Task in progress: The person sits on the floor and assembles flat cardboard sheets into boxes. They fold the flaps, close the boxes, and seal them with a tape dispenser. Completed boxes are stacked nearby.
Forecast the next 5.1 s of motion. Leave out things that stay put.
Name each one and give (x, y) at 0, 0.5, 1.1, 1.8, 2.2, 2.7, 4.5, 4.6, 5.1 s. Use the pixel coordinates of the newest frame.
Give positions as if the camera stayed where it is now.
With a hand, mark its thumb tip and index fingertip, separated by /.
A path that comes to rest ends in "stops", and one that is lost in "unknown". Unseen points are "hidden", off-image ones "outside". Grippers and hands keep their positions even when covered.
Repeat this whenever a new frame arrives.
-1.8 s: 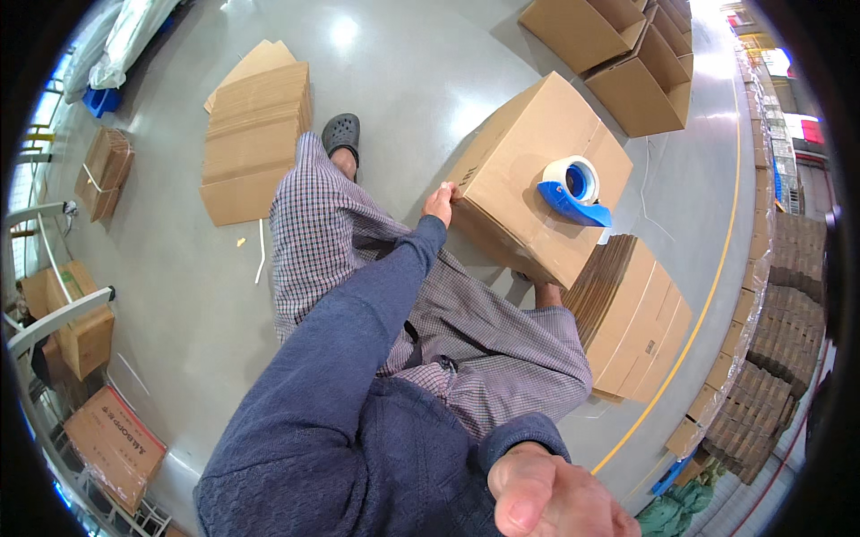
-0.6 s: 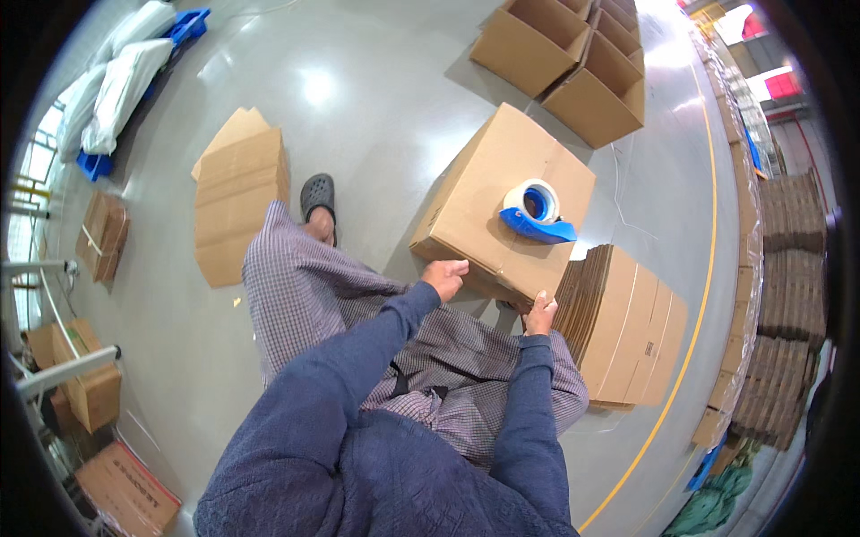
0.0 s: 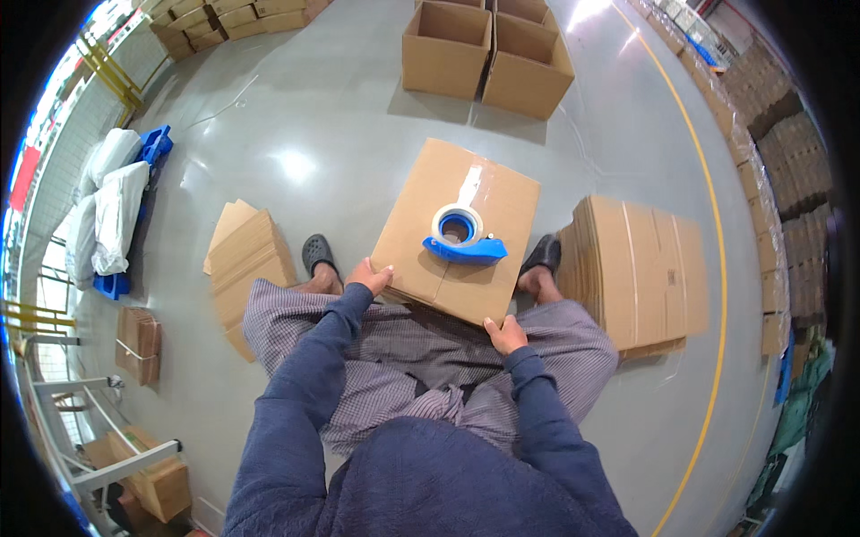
brown cardboard box: (457, 231) (442, 277) (442, 277) (442, 277) (442, 277) (442, 277) (462, 283) (464, 281) (448, 285)
blue tape dispenser with tape roll: (462, 236) (442, 305) (444, 296) (337, 163) (346, 167) (365, 211) (436, 304) stops
left hand: (392, 268)/(377, 264) (426, 341)/(437, 314) (407, 314)/(428, 291) (333, 172)/(312, 156) (349, 175)/(327, 159) (369, 216)/(346, 213) (411, 186)/(386, 168) (403, 187)/(379, 170) (406, 185)/(402, 176)
right hand: (487, 322)/(504, 324) (492, 322)/(492, 297) (484, 317)/(482, 320) (548, 229)/(548, 236) (538, 233)/(538, 239) (509, 263)/(518, 259) (518, 218)/(528, 233) (523, 219)/(526, 235) (521, 214)/(520, 230)

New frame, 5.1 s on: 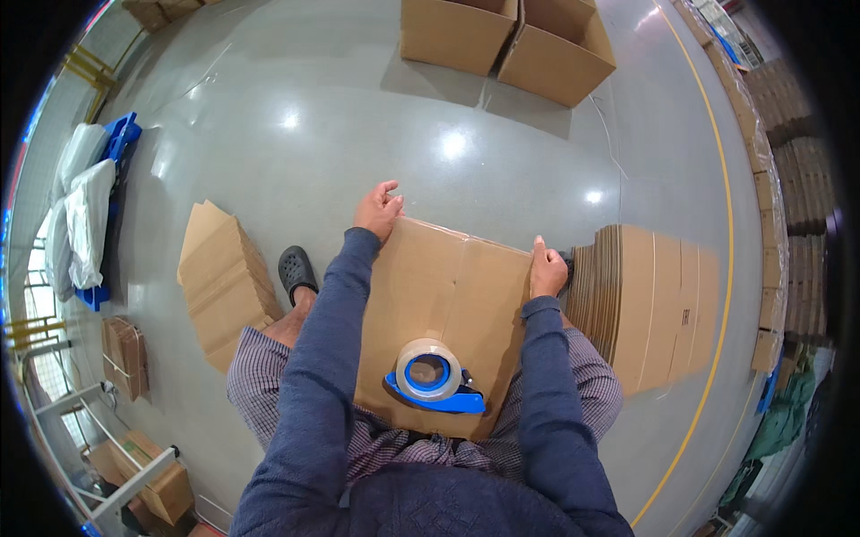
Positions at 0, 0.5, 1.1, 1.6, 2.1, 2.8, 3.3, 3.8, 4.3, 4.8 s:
brown cardboard box: (446, 322) (434, 325) (428, 326) (448, 360) (448, 360) (394, 304) (348, 301) (350, 277) (360, 265) (453, 275)
blue tape dispenser with tape roll: (431, 377) (431, 377) (431, 377) (412, 353) (224, 271) (220, 269) (170, 345) (176, 345) (181, 334) (183, 331)
left hand: (400, 199)/(394, 184) (362, 203)/(390, 211) (371, 281)/(370, 267) (383, 368)/(397, 351) (240, 289)/(219, 274) (233, 291)/(219, 278) (189, 347)/(177, 346) (192, 345)/(182, 342) (199, 333)/(190, 330) (201, 323)/(194, 323)
right hand: (537, 241)/(534, 257) (535, 242)/(520, 247) (511, 319)/(499, 316) outside outside (443, 365)/(470, 352) (348, 364)/(341, 335) (463, 307)/(457, 310) (488, 277)/(477, 274) (390, 339)/(413, 334)

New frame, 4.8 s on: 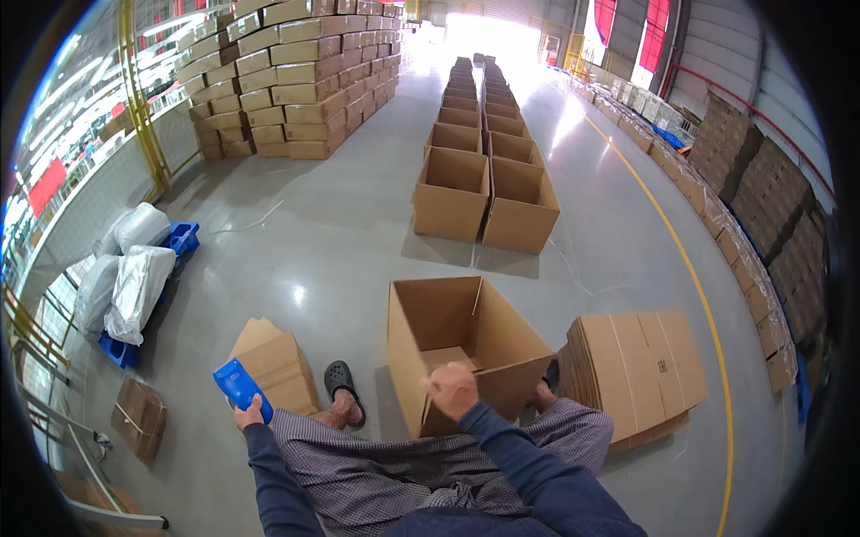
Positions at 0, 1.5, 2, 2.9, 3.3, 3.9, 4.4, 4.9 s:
brown cardboard box: (464, 349) (441, 342) (438, 345) (433, 344) (442, 330) (463, 331) (455, 337) (476, 313)
blue tape dispenser with tape roll: (242, 389) (387, 507) (385, 509) (385, 509) hidden hidden hidden hidden
small flat cardboard sheet: hidden (293, 445) (291, 449) (310, 447) (256, 441) (457, 326) (473, 346) (473, 346)
left hand: (257, 393)/(246, 394) (366, 483)/(360, 479) (306, 434)/(302, 425) (330, 448)/(299, 447) (272, 450)/(266, 448) (453, 358)/(460, 339) (413, 391)/(379, 388) (434, 366)/(430, 356)
right hand: (426, 388)/(441, 388) (471, 406)/(467, 400) (472, 409)/(466, 402) (473, 410)/(463, 401) (459, 411)/(457, 394) (505, 421)/(510, 410) (503, 400)/(510, 390) (533, 365)/(534, 354)

